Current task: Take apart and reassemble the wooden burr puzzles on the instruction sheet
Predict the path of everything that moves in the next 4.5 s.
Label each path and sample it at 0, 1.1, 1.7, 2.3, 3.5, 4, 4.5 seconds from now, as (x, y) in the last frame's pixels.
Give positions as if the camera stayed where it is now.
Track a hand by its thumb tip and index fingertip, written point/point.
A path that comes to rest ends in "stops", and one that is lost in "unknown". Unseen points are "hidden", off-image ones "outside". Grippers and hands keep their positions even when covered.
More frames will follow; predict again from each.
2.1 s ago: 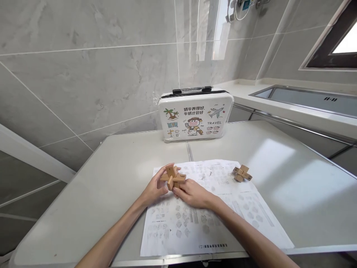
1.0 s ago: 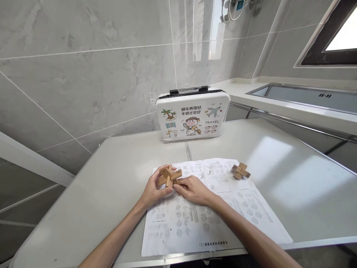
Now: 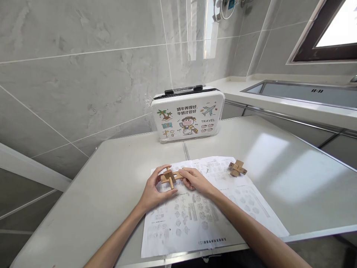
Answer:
brown notched wooden puzzle piece: (168, 175) (160, 174) (156, 172) stops
brown slotted wooden puzzle piece: (170, 181) (175, 167) (171, 175) (170, 178) (164, 176) (161, 174) (168, 179)
brown notched wooden puzzle piece: (174, 176) (179, 167) (174, 175) (174, 176) (174, 173) (177, 166) (181, 175)
left hand: (177, 190)/(171, 167) (163, 171)/(162, 171) (160, 169)/(155, 176) (171, 188)/(161, 162) (172, 186)/(163, 163) (168, 184)/(160, 161) (173, 193)/(169, 168)
right hand: (178, 170)/(184, 180) (185, 162)/(187, 173) (180, 169)/(185, 180) (179, 170)/(185, 181) (181, 166)/(189, 176) (185, 162)/(192, 174) (185, 163)/(187, 171)

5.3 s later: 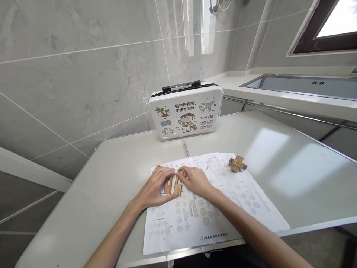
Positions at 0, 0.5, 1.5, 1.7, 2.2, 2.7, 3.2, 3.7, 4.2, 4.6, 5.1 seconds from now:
brown notched wooden puzzle piece: (158, 168) (158, 168) hidden hidden hidden hidden (158, 177) (154, 171) stops
brown slotted wooden puzzle piece: (168, 185) (168, 185) (160, 179) (159, 177) (159, 172) (158, 175) (160, 177) (159, 174) stops
brown notched wooden puzzle piece: (178, 185) (178, 186) (166, 178) (165, 176) (166, 169) (166, 171) (165, 174) stops
left hand: (176, 196)/(177, 172) (176, 196)/(179, 173) (169, 185)/(167, 166) (168, 183)/(165, 164) (167, 176)/(162, 162) (168, 179)/(167, 172) (170, 183)/(166, 173) (153, 166)/(155, 162) (170, 182)/(173, 182) (185, 198)/(175, 206) (196, 203)/(189, 211)
right hand: (178, 174)/(179, 174) (178, 174)/(179, 176) (178, 182)/(173, 178) (178, 182)/(173, 178) (178, 181)/(173, 180) (179, 181)/(173, 180) (178, 181)/(173, 180) (178, 181)/(173, 180) (177, 171)/(177, 176) (204, 153)/(201, 160) (232, 160)/(225, 160)

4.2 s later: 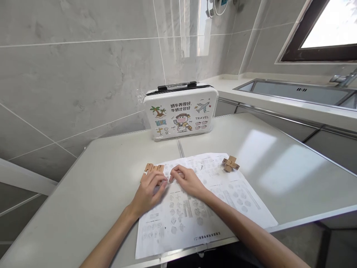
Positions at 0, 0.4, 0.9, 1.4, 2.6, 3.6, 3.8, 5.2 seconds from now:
pale notched wooden puzzle block: (230, 165) (230, 165) (230, 165) (224, 163) (168, 205) (172, 207) stops
pale wooden puzzle block with small notch: (230, 165) (230, 165) (230, 165) (224, 161) (170, 210) (173, 212) (174, 214) (175, 216)
pale notched wooden puzzle block: (230, 165) (230, 165) (230, 165) (227, 163) (173, 205) (176, 207) stops
left hand: (165, 183)/(167, 183) (179, 200)/(169, 207) (190, 204)/(183, 213) (189, 205)/(180, 214) (174, 223)/(171, 194) (176, 222)/(173, 192) (179, 224)/(173, 193) (184, 228)/(172, 196)
right hand: (172, 172)/(172, 177) (199, 154)/(196, 161) (225, 161)/(219, 160) (221, 160)/(217, 164) (175, 216)/(177, 219) (178, 218)/(179, 217) (178, 219)/(176, 220) (181, 217)/(180, 219)

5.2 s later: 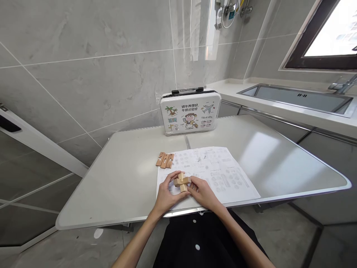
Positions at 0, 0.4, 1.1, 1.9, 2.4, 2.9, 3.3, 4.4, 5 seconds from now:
pale notched wooden puzzle block: (181, 181) (179, 179) (182, 182) (174, 182) (174, 183) (175, 185) (170, 181) (162, 177) (173, 183)
pale wooden puzzle block with small notch: (183, 185) (183, 182) (184, 185) (183, 184) (182, 183) (179, 180) (181, 179) stops
pale notched wooden puzzle block: (185, 181) (181, 177) (185, 180) (177, 179) (177, 179) (178, 187) (179, 183) (182, 183) (188, 182)
left hand: (189, 192)/(181, 172) (186, 185)/(182, 171) (180, 180)/(185, 174) (171, 174)/(177, 177) (172, 175)/(178, 176) (174, 176)/(179, 176) (176, 178)/(179, 176) (164, 172)/(167, 173) (176, 176)/(174, 170)
right hand: (187, 187)/(187, 189) (185, 190)/(183, 173) (182, 193)/(181, 175) (182, 191)/(183, 177) (180, 191)/(182, 176) (184, 184)/(182, 180) (183, 186)/(182, 183) (189, 182)/(190, 183) (189, 175)/(189, 174)

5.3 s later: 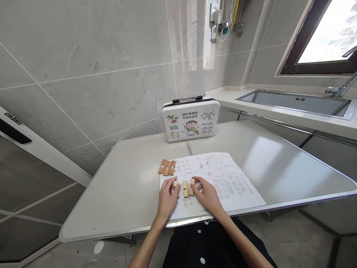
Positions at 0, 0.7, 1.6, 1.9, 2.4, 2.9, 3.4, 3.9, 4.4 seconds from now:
pale notched wooden puzzle block: (176, 188) (179, 190) (181, 193) (181, 194) (162, 189) (159, 186) (164, 187) stops
pale wooden puzzle block with small notch: (186, 189) (185, 188) (186, 193) (186, 193) (165, 185) (162, 183) stops
pale notched wooden puzzle block: (191, 187) (190, 186) (191, 191) (190, 193) (168, 183) (166, 181) stops
left hand: (179, 184)/(179, 177) (189, 192)/(184, 179) (193, 202)/(188, 180) (193, 204)/(189, 180) (173, 188)/(164, 175) (169, 182)/(157, 172) (161, 187)/(159, 184) (154, 172)/(151, 175) (158, 164)/(157, 166)
right hand: (193, 184)/(192, 179) (191, 186)/(189, 179) (193, 185)/(190, 180) (195, 184)/(192, 180) (194, 185)/(192, 181) (193, 184)/(191, 183) (221, 176)/(219, 175) (222, 180)/(219, 180) (222, 180)/(220, 182)

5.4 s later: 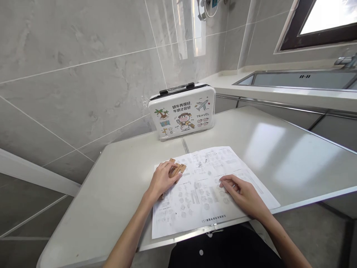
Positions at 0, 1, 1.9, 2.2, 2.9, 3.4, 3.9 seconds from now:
brown notched wooden puzzle piece: (170, 162) (192, 175) (174, 181) stops
brown slotted wooden puzzle piece: (175, 167) (199, 182) (201, 189) (202, 187) (199, 171) (200, 172) (203, 173)
brown notched wooden puzzle piece: (180, 170) (206, 191) (221, 188) (218, 181) (210, 182) stops
left hand: (181, 174)/(179, 168) (195, 176)/(189, 178) (205, 194)/(197, 190) (203, 190)/(199, 194) (197, 178)/(202, 170) (198, 182)/(204, 166) (199, 183)/(206, 168)
right hand: (225, 183)/(221, 183) (211, 191)/(211, 186) (224, 192)/(237, 199) (221, 186)/(225, 193) (214, 186)/(217, 194) stops

